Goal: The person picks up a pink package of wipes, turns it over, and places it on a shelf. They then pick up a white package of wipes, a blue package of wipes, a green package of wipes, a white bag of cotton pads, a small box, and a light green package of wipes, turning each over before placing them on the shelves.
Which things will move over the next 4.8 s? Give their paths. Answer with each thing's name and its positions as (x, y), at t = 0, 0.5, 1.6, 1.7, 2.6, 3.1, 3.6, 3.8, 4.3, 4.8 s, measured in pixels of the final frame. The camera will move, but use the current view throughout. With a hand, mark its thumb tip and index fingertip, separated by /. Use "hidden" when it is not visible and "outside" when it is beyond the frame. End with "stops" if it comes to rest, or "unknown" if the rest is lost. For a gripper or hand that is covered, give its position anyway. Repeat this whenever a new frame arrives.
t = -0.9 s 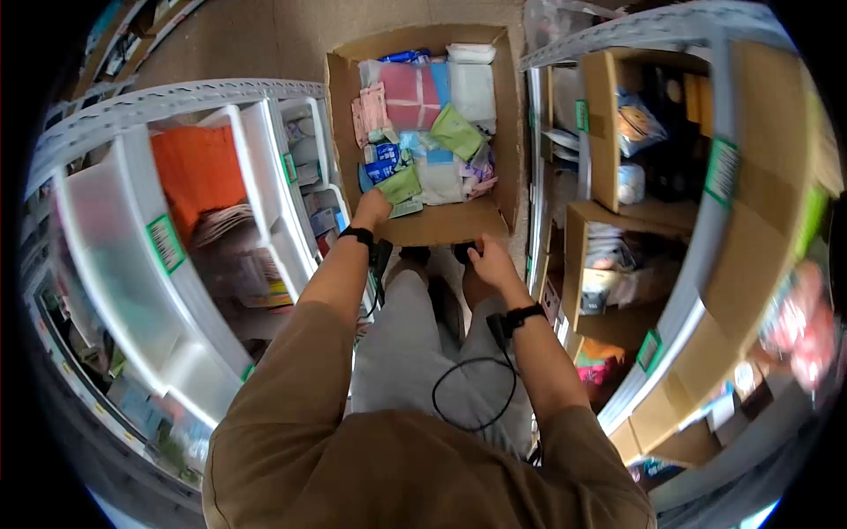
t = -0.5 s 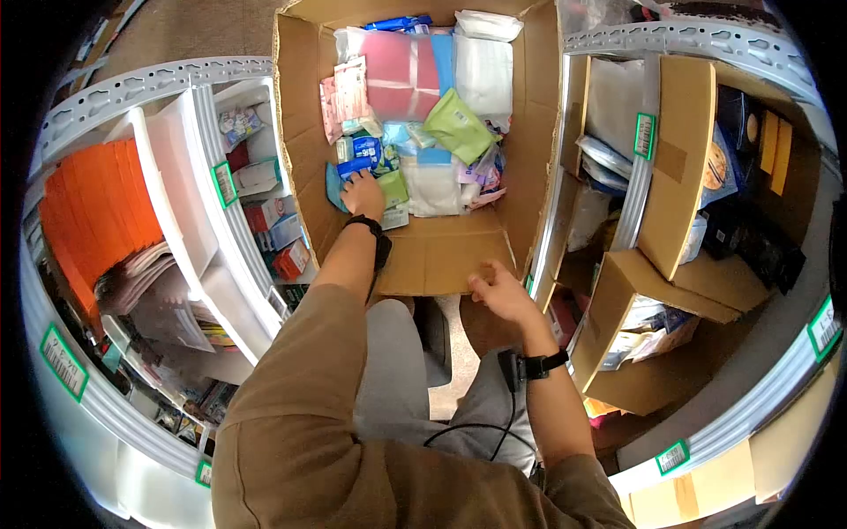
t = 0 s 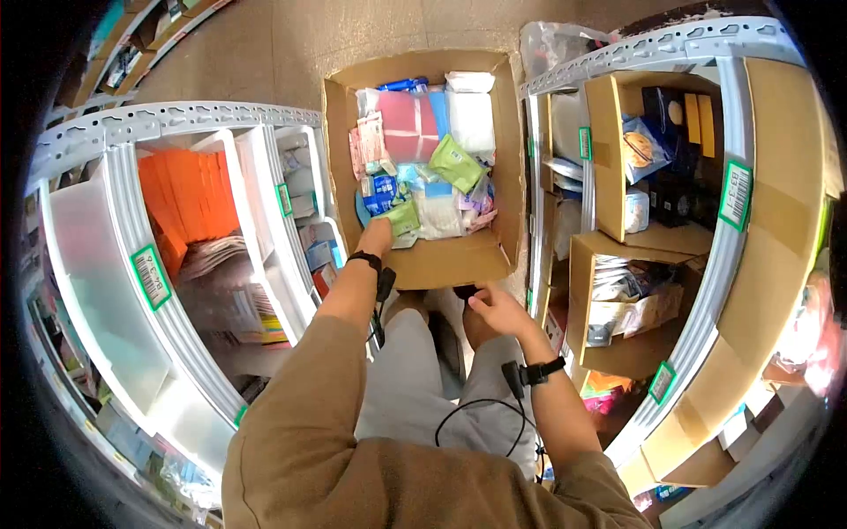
light green wipes package with white lid: (401, 218) (408, 216) hidden hidden hidden hidden outside outside outside outside
left hand: (386, 232)/(384, 229) (397, 206)/(396, 204) unknown

